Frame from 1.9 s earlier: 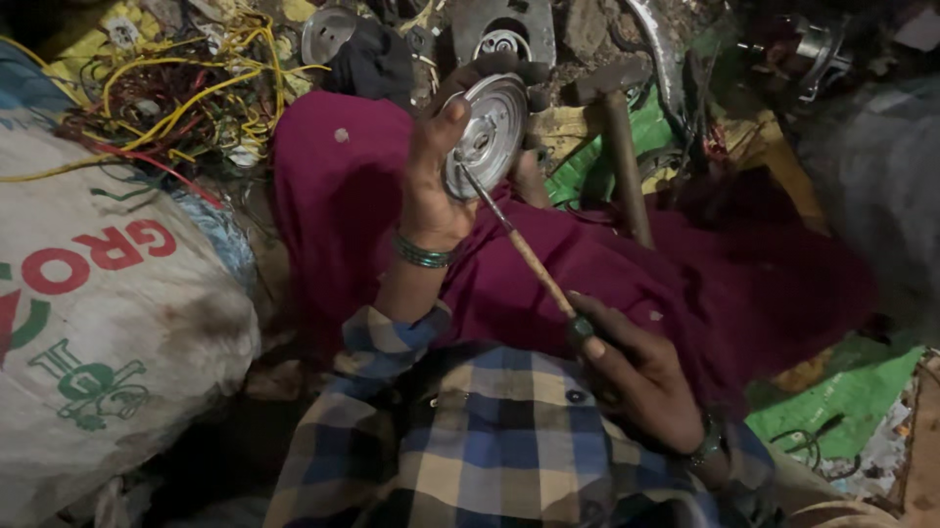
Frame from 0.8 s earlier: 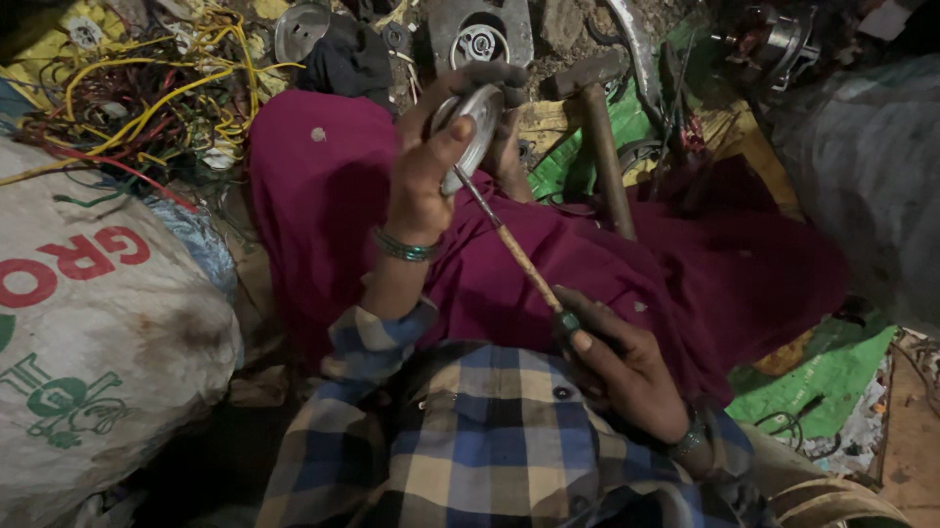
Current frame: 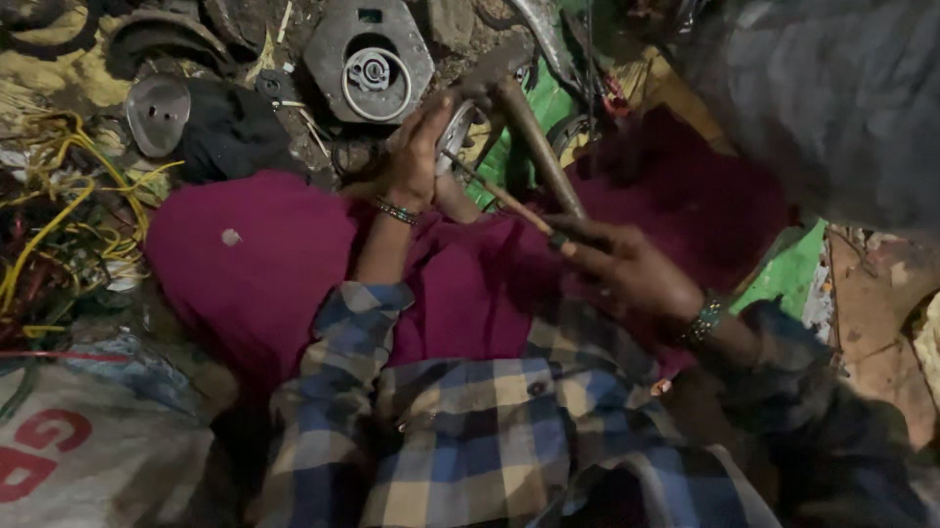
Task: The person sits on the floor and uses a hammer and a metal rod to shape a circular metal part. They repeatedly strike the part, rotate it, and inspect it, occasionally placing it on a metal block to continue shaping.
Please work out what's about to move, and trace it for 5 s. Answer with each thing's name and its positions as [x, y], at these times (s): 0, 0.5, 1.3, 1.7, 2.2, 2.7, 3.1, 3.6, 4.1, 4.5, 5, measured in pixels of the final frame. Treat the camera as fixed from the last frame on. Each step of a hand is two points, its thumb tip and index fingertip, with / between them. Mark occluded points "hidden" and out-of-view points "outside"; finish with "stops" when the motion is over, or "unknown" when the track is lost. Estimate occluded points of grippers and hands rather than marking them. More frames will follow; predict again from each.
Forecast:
round metal disc: [457, 132] [566, 97] [464, 107] [432, 75] [412, 43] [405, 18] outside outside outside outside outside
green-handled screwdriver: [517, 208] [683, 131] [545, 147] [501, 98] [482, 49] [472, 3] outside outside [426, 13] outside outside
left hand: [439, 109]/[455, 99] [558, 67]/[580, 59] [424, 70]/[457, 53] [393, 38]/[429, 22] outside outside outside outside outside outside outside
right hand: [568, 252]/[550, 223] [736, 192]/[719, 147] [594, 208]/[640, 192] [588, 161]/[610, 131] [563, 113]/[612, 106] [573, 84]/[619, 66] [544, 79]/[603, 62] [521, 89]/[572, 47] [523, 92]/[572, 53] [516, 50]/[553, 47] [501, 55]/[528, 25]

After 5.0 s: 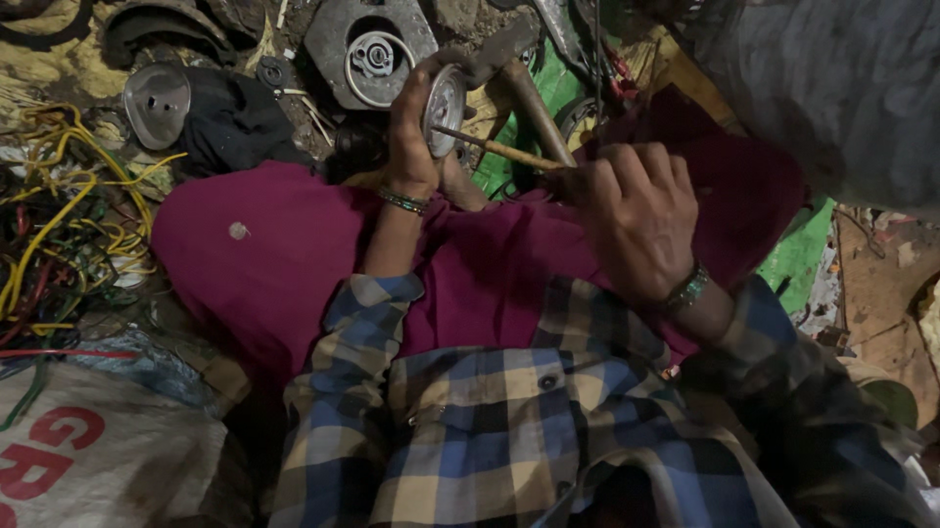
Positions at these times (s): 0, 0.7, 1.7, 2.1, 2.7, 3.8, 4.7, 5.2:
round metal disc: [445, 110] [430, 122] [419, 89] [406, 89] [404, 103] [422, 137] stops
green-handled screwdriver: [515, 154] [476, 129] [384, 57] [461, 37] [511, 68] [489, 142] stops
flanged metal cylinder: [376, 56] [376, 56] [376, 56] [376, 56] [376, 56] [376, 56] [400, 80] [445, 83]
thin white ring: [380, 69] [380, 69] [380, 69] [380, 69] [380, 69] [380, 69] [345, 142] [414, 102]
left hand: [408, 80]/[448, 59] [370, 106]/[414, 77] [365, 77]/[402, 29] [314, 47]/[372, 32] [302, 67]/[359, 45] [270, 94]/[249, 62] [298, 146]/[304, 94] [401, 117]/[396, 65]
right hand: [570, 178]/[591, 167] [488, 168]/[486, 155] [400, 120]/[409, 112] [467, 101]/[474, 107] [524, 125]/[539, 87] [402, 110]/[383, 72] [349, 125]/[352, 104] [432, 86]/[431, 67]

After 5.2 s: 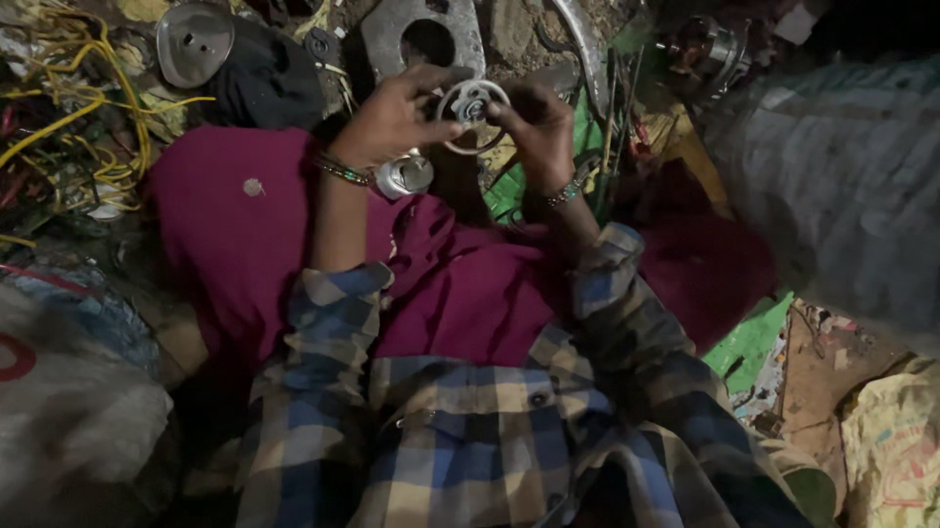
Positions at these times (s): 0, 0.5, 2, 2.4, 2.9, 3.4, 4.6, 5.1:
flanged metal cylinder: [472, 107] [504, 58] [472, 95] [519, 110] [586, 137] [586, 135] [595, 130] [582, 125]
thin white ring: [473, 117] [514, 65] hidden hidden hidden hidden hidden hidden
left hand: [459, 129]/[467, 79] [485, 41]/[500, 21] [496, 97]/[489, 88] [497, 129]/[513, 121] [593, 135]/[590, 124] [623, 144]/[610, 115] [594, 114]/[604, 107] [575, 109]/[592, 117]
right hand: [493, 107]/[497, 89] [551, 39]/[543, 34] outside [600, 156]/[592, 127] [644, 131]/[631, 118] [654, 126]/[649, 113] [654, 134]/[655, 100] [655, 123]/[641, 85]

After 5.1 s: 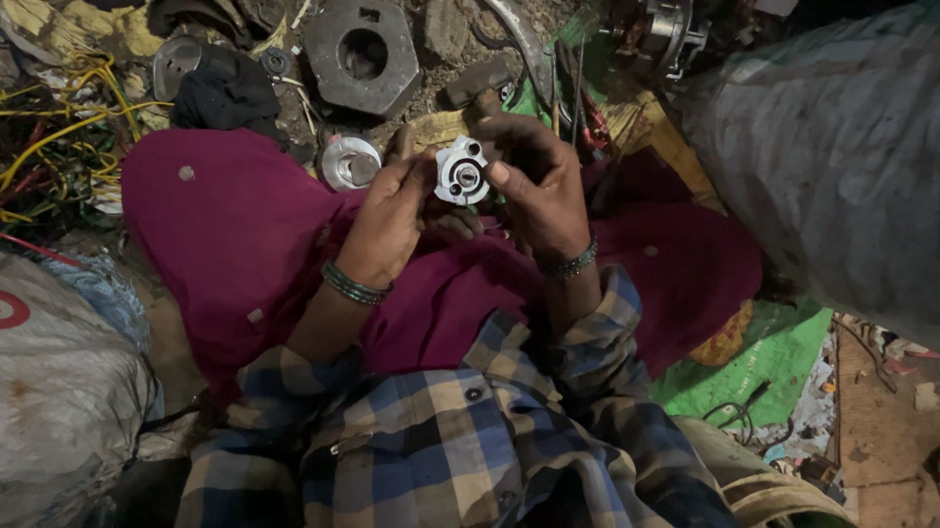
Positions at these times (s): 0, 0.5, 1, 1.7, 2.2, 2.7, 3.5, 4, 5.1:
round metal disc: [351, 163] [351, 163] [351, 163] [351, 163] [351, 163] [340, 166] [332, 181] [419, 192] [378, 181]
flanged metal cylinder: [463, 173] [462, 143] [462, 160] [454, 149] hidden hidden hidden hidden hidden
left hand: [424, 155]/[462, 165] [419, 151]/[442, 134] [440, 169]/[451, 136] [436, 195]/[440, 149] [341, 195]/[332, 159] [360, 182]/[355, 164] [358, 175]/[341, 153] [423, 220]/[426, 213] [384, 170]/[377, 159]
right hand: [492, 173]/[488, 128] [499, 123]/[475, 138] [474, 146]/[455, 170] [464, 150]/[453, 123] outside [640, 125]/[650, 102] [423, 232]/[418, 219] [486, 180]/[462, 168] [462, 211]/[467, 178]

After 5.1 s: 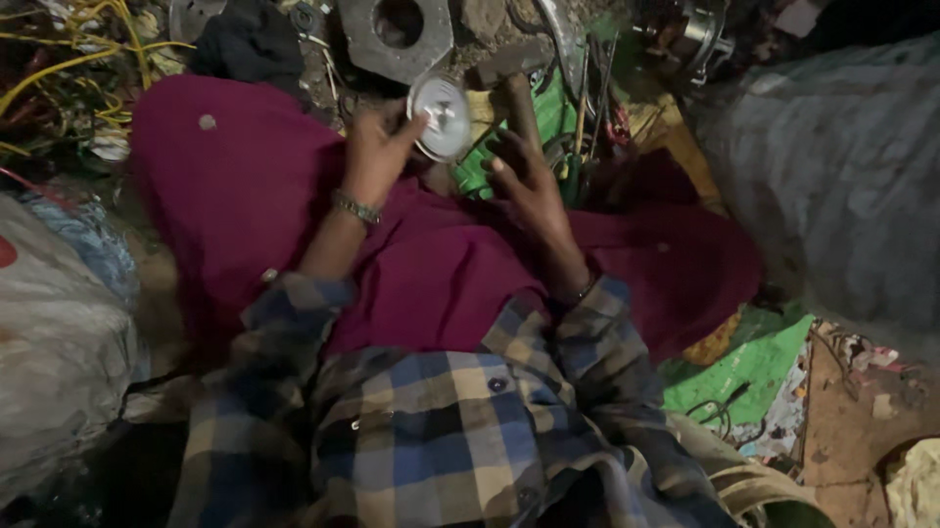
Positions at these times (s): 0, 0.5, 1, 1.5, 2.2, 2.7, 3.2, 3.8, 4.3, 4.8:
round metal disc: [439, 117] [386, 21] outside outside outside outside outside outside outside outside
wooden-handled hammer: [520, 103] [520, 103] [526, 121] [524, 109] [507, 46] outside [479, 75] [532, 108] [522, 82] [521, 79]
left hand: [429, 117]/[419, 107] [420, 63]/[414, 50] [424, 41]/outside [426, 38]/outside outside outside outside outside outside outside
right hand: [499, 163]/[503, 134] [510, 162]/[504, 146] [531, 181]/[550, 157] [527, 160]/[536, 150] unknown

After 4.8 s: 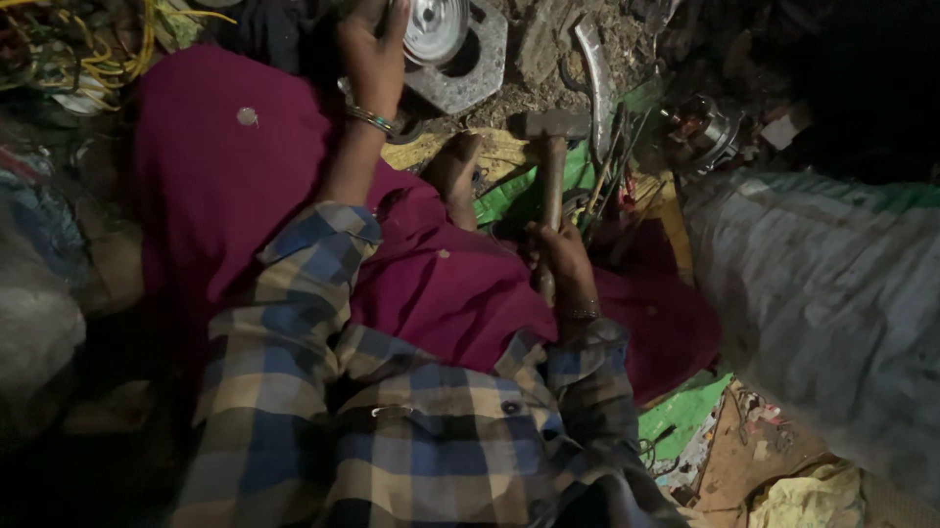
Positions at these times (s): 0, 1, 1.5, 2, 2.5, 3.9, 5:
round metal disc: [433, 22] [449, 50] [316, 64] [316, 64] [316, 64] [316, 64] outside
wooden-handled hammer: [552, 179] [543, 178] [518, 124] [491, 66] hidden [467, 76] [547, 175]
left hand: outside [467, 83]/outside outside outside outside outside outside
right hand: [536, 226]/[537, 221] [523, 219]/[530, 204] outside [490, 129]/[507, 110] outside [476, 140]/[496, 115] [530, 214]/[540, 199]

